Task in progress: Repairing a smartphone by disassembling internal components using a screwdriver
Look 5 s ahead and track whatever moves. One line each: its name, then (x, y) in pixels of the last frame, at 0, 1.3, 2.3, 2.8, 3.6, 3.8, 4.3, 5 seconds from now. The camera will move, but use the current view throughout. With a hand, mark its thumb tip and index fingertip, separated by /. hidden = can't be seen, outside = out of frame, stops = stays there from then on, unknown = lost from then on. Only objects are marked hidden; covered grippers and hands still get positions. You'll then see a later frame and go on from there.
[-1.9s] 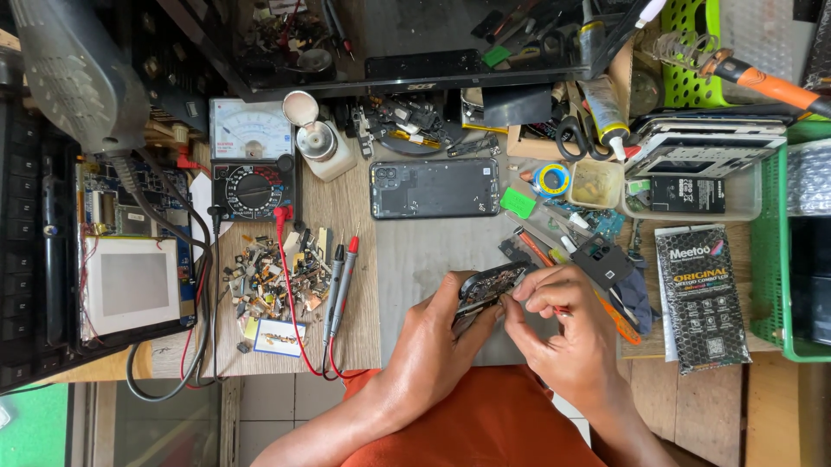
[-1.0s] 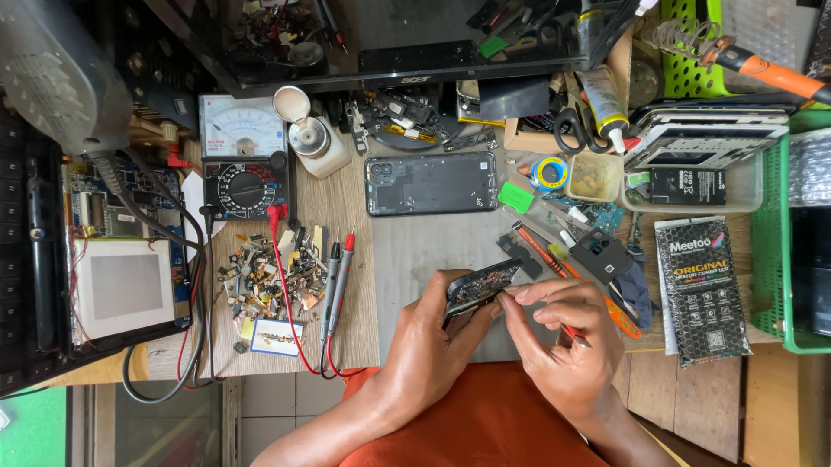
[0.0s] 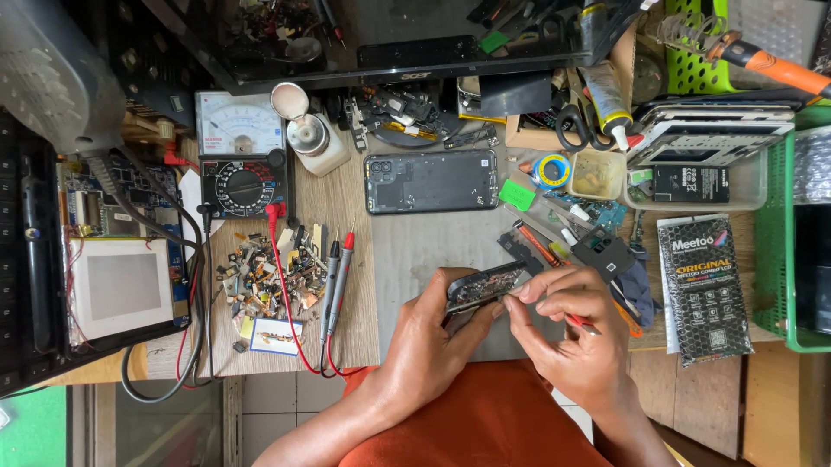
opened smartphone frame with orange flex cable: (480, 293) (464, 277) (464, 283) (469, 284) (478, 291) (481, 290) (485, 289) (488, 292)
red-handled tweezers: (576, 322) (577, 297) (586, 295) (580, 315) (563, 347) (565, 347) (565, 345) (564, 326)
blue phone motherboard: (484, 285) (464, 260) (469, 268) (471, 269) (486, 280) (489, 279) (493, 279) (495, 282)
left hand: (496, 310)/(482, 287) (485, 295)/(464, 241) (488, 304)/(466, 237) (481, 301)/(469, 239) (472, 316)/(478, 255) (473, 316)/(481, 260) (479, 316)/(487, 260) (482, 316)/(487, 264)
right hand: (511, 302)/(546, 306) (512, 298)/(547, 295) (530, 296)/(553, 300) (522, 314)/(547, 317) (502, 302)/(533, 323) (505, 303)/(535, 323) (511, 301)/(535, 318) (507, 304)/(532, 312)

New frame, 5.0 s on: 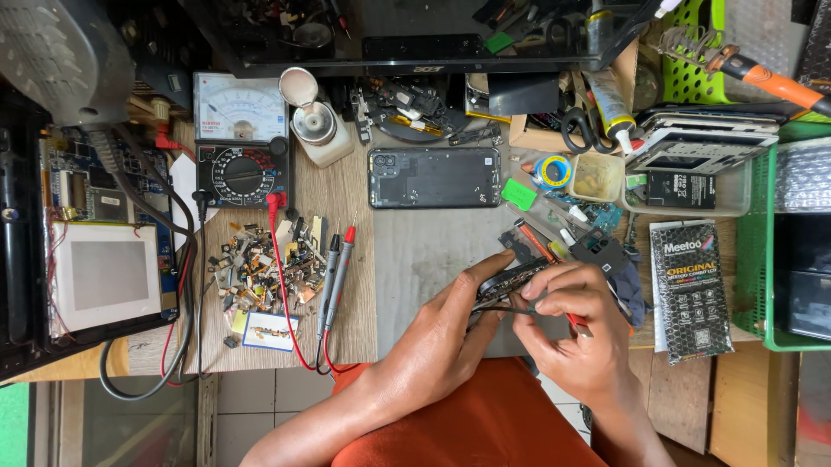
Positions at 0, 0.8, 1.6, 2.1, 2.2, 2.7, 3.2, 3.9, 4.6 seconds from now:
opened smartphone frame with orange flex cable: (501, 288) (500, 288) (502, 288) (500, 289) (500, 290) (499, 289) (474, 285) (463, 284) (466, 283)
red-handled tweezers: (576, 323) (582, 339) (574, 340) (574, 315) (573, 314) (570, 319) (624, 303) (609, 298) (604, 277)
blue phone motherboard: (509, 279) (509, 277) (511, 277) (510, 280) (509, 281) (508, 280) (481, 268) (462, 251) (467, 247)
left hand: (495, 312)/(502, 261) (491, 315)/(500, 266) (494, 318)/(506, 260) (495, 315)/(507, 268) (495, 314)/(507, 266) (492, 316)/(505, 261) (488, 302)/(488, 249) (478, 269)/(470, 248) (482, 265)/(471, 252)
right hand: (518, 301)/(547, 309) (514, 306)/(552, 321) (514, 309)/(540, 318) (515, 306)/(541, 309) (515, 306)/(539, 307) (512, 309)/(536, 310) (557, 298)/(586, 293) (653, 278)/(590, 271) (575, 277)/(589, 263)

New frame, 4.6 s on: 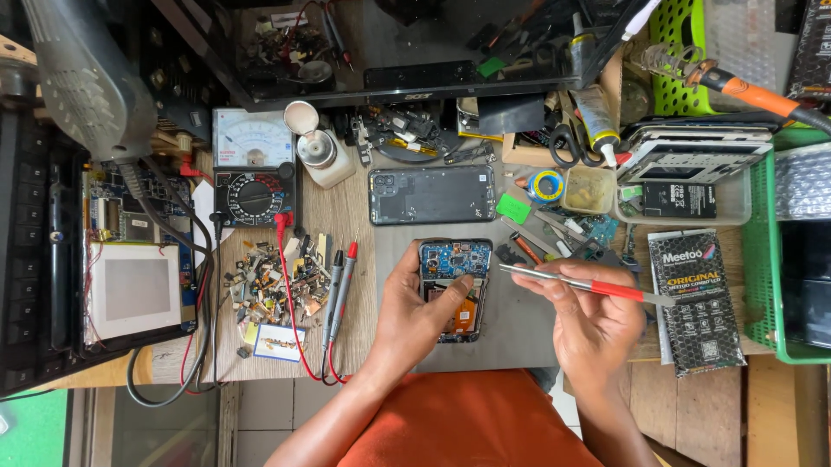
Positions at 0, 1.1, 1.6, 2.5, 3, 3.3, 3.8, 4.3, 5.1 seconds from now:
opened smartphone frame with orange flex cable: (454, 292) (455, 305) (459, 287) (462, 288) (462, 285) (471, 288) (481, 293) (512, 283) (507, 276)
red-handled tweezers: (584, 284) (570, 279) (516, 322) (498, 327) (503, 332) (511, 333) (527, 330) (568, 307) (562, 271)
blue phone motherboard: (454, 258) (446, 263) (437, 257) (433, 260) (431, 260) (432, 263) (422, 267) (421, 268) (446, 288)
white phone battery: (454, 313) (461, 321) hidden hidden hidden hidden hidden (512, 298) (507, 293)
left hand: (469, 275)/(459, 263) (439, 272)/(455, 247) (403, 224)/(444, 218) (407, 225)/(446, 212) (404, 229)/(442, 217) (397, 228)/(443, 217) (383, 227)/(446, 217) (383, 227)/(448, 223) (486, 293)/(485, 273)
right hand: (556, 285)/(570, 271) (544, 295)/(532, 286) (477, 328)/(481, 308) (472, 323)/(473, 303) (479, 318)/(482, 303) (485, 318)/(489, 305) (491, 323)/(502, 314) (528, 315)/(538, 296) (527, 295)/(531, 272)

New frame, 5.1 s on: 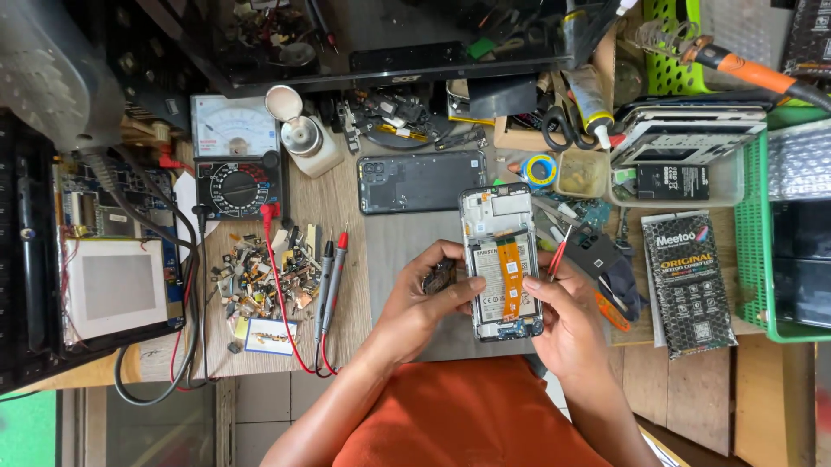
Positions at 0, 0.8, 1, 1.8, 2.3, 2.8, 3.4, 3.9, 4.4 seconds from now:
opened smartphone frame with orange flex cable: (501, 263) (493, 268) (494, 296) (465, 272) (480, 265) (483, 273) (466, 279) (432, 308) (423, 357)
red-handled tweezers: (557, 257) (553, 263) (553, 279) (524, 287) (517, 286) (543, 273) (592, 274) (628, 235) (404, 220)
blue phone motherboard: (439, 276) (431, 279) (447, 309) (435, 284) (445, 295) (439, 291) (428, 296) (405, 325) (386, 364)
white phone battery: (501, 280) (501, 289) (509, 319) hidden hidden (521, 260) (531, 269) (559, 220) (380, 170)
left hand: (480, 281)/(479, 261) (461, 277)/(478, 255) (466, 339)/(487, 269) (489, 311)/(469, 238) (493, 321)/(463, 237) (498, 326)/(471, 239) (491, 330)/(468, 247) (454, 359)/(452, 273) (416, 423)/(459, 320)
right hand: (522, 281)/(526, 259) (522, 292)/(517, 264) (527, 308)/(506, 276) (487, 313)/(480, 275) (504, 300)/(516, 312) (507, 288)/(508, 266) (541, 274)/(547, 242) (570, 219)/(590, 184) (417, 176)/(397, 166)

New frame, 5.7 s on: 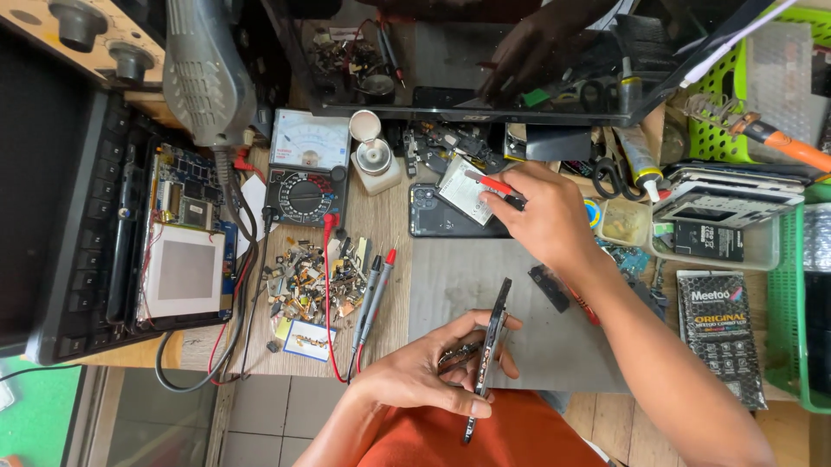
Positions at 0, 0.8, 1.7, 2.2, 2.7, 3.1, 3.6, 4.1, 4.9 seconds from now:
opened smartphone frame with orange flex cable: (488, 358) (485, 281) (589, 264) (566, 270) (554, 269) (526, 340) (509, 306) (506, 326) (504, 328)
red-handled tweezers: (497, 188) (586, 289) (661, 295) (645, 295) (647, 300) (589, 301) (571, 290) (593, 276) (590, 277)
blue phone motherboard: (457, 355) (448, 294) (459, 254) (466, 231) (473, 211) (478, 196) stops
left hand: (489, 412)/(517, 330) (473, 301)/(510, 236) (527, 284)/(477, 180) (520, 267)/(522, 168) (500, 230)/(528, 174) (548, 387)/(562, 279) (553, 356)/(510, 257) (421, 236)/(496, 255) (473, 287)/(495, 262)
right hand: (486, 193)/(495, 186) (548, 309)/(537, 289) (628, 318)/(622, 298) (610, 319)/(604, 303) (606, 322)/(597, 297) (567, 321)/(547, 314) (544, 313)/(536, 296) (569, 293)/(558, 284) (566, 288)/(553, 285)

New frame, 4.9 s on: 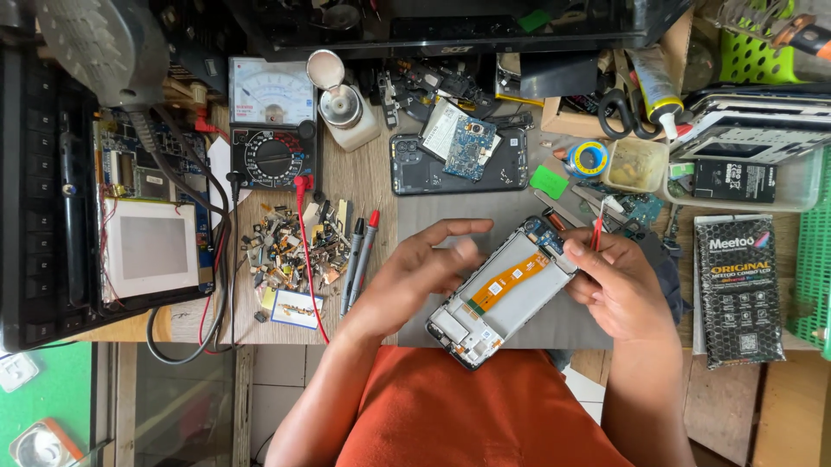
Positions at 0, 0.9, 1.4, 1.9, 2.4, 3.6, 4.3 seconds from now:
opened smartphone frame with orange flex cable: (503, 292) (502, 305) (497, 299) (487, 308) (495, 312) (513, 304) (512, 304)
red-handled tweezers: (597, 233) (586, 248) (627, 249) (564, 265) (568, 274) (554, 269) (546, 260)
left hand: (460, 254)/(488, 223) (503, 280)/(513, 257) (498, 273)/(508, 253) (497, 279)/(504, 263) (503, 288)/(512, 266) (513, 287)/(517, 268) (511, 286)/(515, 270)
right hand: (570, 247)/(556, 244) (553, 262)/(540, 258) (556, 277)/(594, 269) (529, 266)/(554, 280) (534, 271)/(564, 290) (542, 284)/(560, 290) (541, 283)/(556, 285)

